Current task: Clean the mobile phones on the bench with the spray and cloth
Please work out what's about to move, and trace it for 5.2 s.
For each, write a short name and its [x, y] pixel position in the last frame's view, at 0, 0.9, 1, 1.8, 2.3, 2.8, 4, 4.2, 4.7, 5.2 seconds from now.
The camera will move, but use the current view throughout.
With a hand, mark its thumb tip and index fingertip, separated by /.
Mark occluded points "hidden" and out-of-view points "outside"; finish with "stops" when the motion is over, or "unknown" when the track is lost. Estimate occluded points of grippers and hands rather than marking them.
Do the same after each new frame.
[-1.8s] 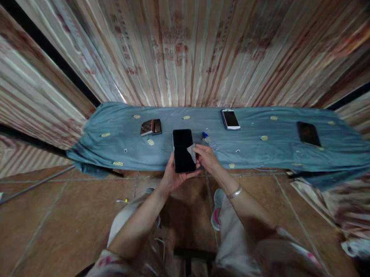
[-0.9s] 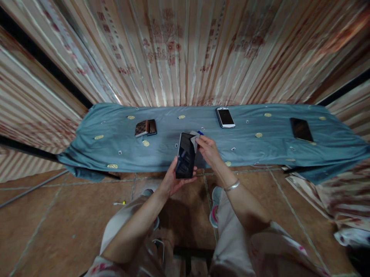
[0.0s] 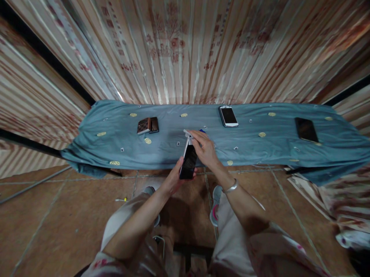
black smartphone with silver edge: [188, 158] [182, 151] [180, 151] [169, 147] [166, 145] [165, 143] [181, 146] [181, 147] [174, 143] [175, 142]
small grey cleaning cloth: [188, 135] [175, 146] [173, 147] [169, 161] [173, 157] [174, 154] [191, 147] [191, 150] [188, 161] [188, 161]
left hand: [183, 156]/[196, 162] [175, 155]/[185, 150] [172, 154]/[183, 148] [164, 148]/[177, 151] [158, 145]/[174, 148] [156, 145]/[174, 144] [176, 142]/[181, 139] [176, 142]/[179, 137] [174, 140]/[170, 131] [177, 142]/[166, 126]
right hand: [192, 139]/[185, 132] [181, 157]/[170, 149] [179, 158]/[168, 150] [173, 167]/[166, 161] [177, 165]/[169, 159] [180, 162]/[171, 157] [187, 143]/[186, 145] [186, 145]/[185, 147] [184, 151]/[183, 153] [185, 153]/[184, 153]

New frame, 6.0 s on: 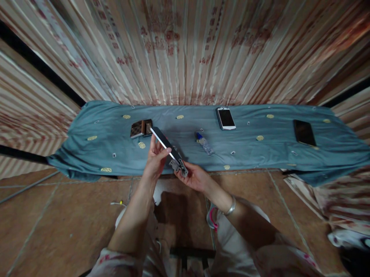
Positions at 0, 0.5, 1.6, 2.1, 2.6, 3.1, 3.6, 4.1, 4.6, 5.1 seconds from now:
black smartphone with silver edge: [169, 149] [169, 146] [175, 145] [179, 143] [207, 128] [228, 125] [227, 123] [226, 119] stops
small grey cleaning cloth: [178, 167] [181, 164] [188, 166] [194, 165] [214, 150] [231, 144] [231, 141] [230, 135] [221, 141] [193, 151]
left hand: [172, 149]/[158, 131] [171, 147]/[163, 132] [169, 141]/[174, 136] [174, 140]/[178, 136] [178, 144]/[181, 140] [181, 148]/[183, 142] [180, 148]/[182, 142] [182, 149]/[185, 143] [191, 153]/[191, 149] [192, 152]/[194, 152]
right hand: [179, 162]/[178, 162] [182, 161]/[182, 160] [189, 153]/[185, 156] [192, 152]/[193, 155] [216, 141]/[218, 143] [231, 136]/[235, 139] [231, 131]/[235, 134] [231, 131]/[234, 131] [224, 136]/[222, 133] [200, 149]/[192, 141]

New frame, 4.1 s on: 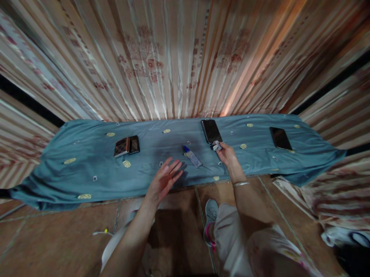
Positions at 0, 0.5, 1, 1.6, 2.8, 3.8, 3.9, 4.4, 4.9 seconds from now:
small grey cleaning cloth: [216, 146] [208, 153] [180, 168] [174, 175] [162, 177] [152, 175] stops
clear spray bottle with blue top: [193, 157] [193, 157] [193, 157] [193, 157] [189, 155] [174, 176] [171, 179] [167, 182] [169, 180]
left hand: [169, 166]/[172, 159] [179, 169]/[179, 164] [179, 168]/[181, 168] [172, 170]/[173, 171] [160, 176]/[161, 175] [153, 176]/[153, 172] [153, 176]/[153, 172] [156, 179]/[157, 172] [157, 179]/[157, 173]
right hand: [217, 142]/[219, 142] [210, 148]/[208, 146] [186, 165]/[178, 158] [176, 170]/[166, 166] [186, 152]/[187, 147] [172, 166]/[163, 156] [166, 174]/[161, 157] [161, 182]/[157, 165] [163, 180]/[159, 164]

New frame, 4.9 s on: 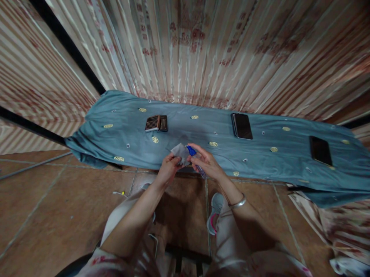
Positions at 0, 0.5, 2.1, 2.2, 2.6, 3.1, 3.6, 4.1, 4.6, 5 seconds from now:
small grey cleaning cloth: [180, 154] [183, 155] [190, 154] [190, 153] [192, 153] [193, 154] [198, 151] [206, 147] [199, 146] [188, 151]
clear spray bottle with blue top: [197, 160] [209, 151] [217, 143] stops
rose-gold glossy phone: [153, 123] [153, 123] [153, 123] [153, 123] [152, 123] [150, 126] [156, 134] [192, 160] [191, 157] [183, 154]
left hand: [184, 158]/[183, 152] [182, 157]/[180, 152] [176, 150]/[172, 145] [170, 148]/[165, 143] [159, 134]/[146, 128] [160, 127]/[142, 120] [162, 141]/[148, 125] [194, 169]/[180, 146] [187, 162]/[181, 148] [180, 152]/[181, 153]
right hand: [190, 159]/[187, 144] [204, 150]/[205, 135] [195, 149]/[192, 147] [195, 149]/[192, 146] [198, 147]/[195, 146] [199, 149]/[196, 146] [203, 146]/[202, 143] [211, 144]/[210, 141] [205, 146]/[200, 146] [189, 161]/[184, 150]

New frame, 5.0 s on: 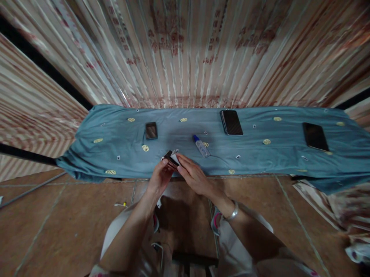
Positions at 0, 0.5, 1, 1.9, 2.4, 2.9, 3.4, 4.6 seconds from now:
small grey cleaning cloth: [175, 157] [175, 161] [178, 168] [181, 170] [182, 163] [182, 153] [178, 157] [177, 165]
rose-gold glossy phone: [172, 161] [180, 171] [180, 176] [178, 180] [179, 175] [178, 166] [171, 163] [167, 163]
left hand: [168, 159]/[171, 159] [179, 167]/[177, 164] [182, 171]/[180, 166] [185, 174]/[183, 165] [182, 170]/[180, 158] [172, 156]/[178, 158] [162, 155]/[174, 152] [156, 154]/[168, 156]
right hand: [177, 168]/[171, 156] [181, 165]/[172, 157] [183, 164]/[172, 165] [182, 166]/[176, 166] [186, 157]/[178, 157] [184, 160]/[183, 146] [181, 164]/[178, 150] [180, 173]/[173, 162]

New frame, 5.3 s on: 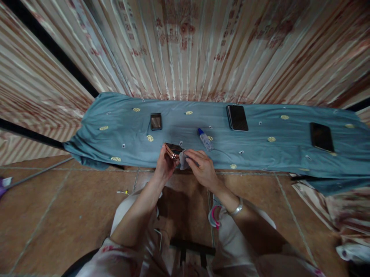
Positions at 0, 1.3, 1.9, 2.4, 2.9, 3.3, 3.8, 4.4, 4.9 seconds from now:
small grey cleaning cloth: [183, 159] [185, 161] [180, 159] [184, 155] [181, 158] [175, 158] [175, 162] [180, 160] [177, 163]
rose-gold glossy phone: [173, 152] [178, 155] [179, 160] [178, 156] [174, 153] [172, 152] [171, 151] stops
left hand: [165, 142]/[175, 145] [181, 151]/[178, 147] [177, 149]/[182, 152] [171, 145]/[179, 147] [167, 142]/[175, 145] [165, 142]/[174, 149] [162, 140]/[173, 145] [159, 140]/[170, 143] [159, 142]/[170, 145]
right hand: [187, 159]/[180, 153] [184, 157]/[182, 153] [184, 158]/[177, 148] [187, 157]/[179, 148] [185, 159]/[177, 156] [179, 161]/[171, 157] [180, 166]/[171, 158] [183, 161]/[175, 155] [180, 163]/[172, 157]

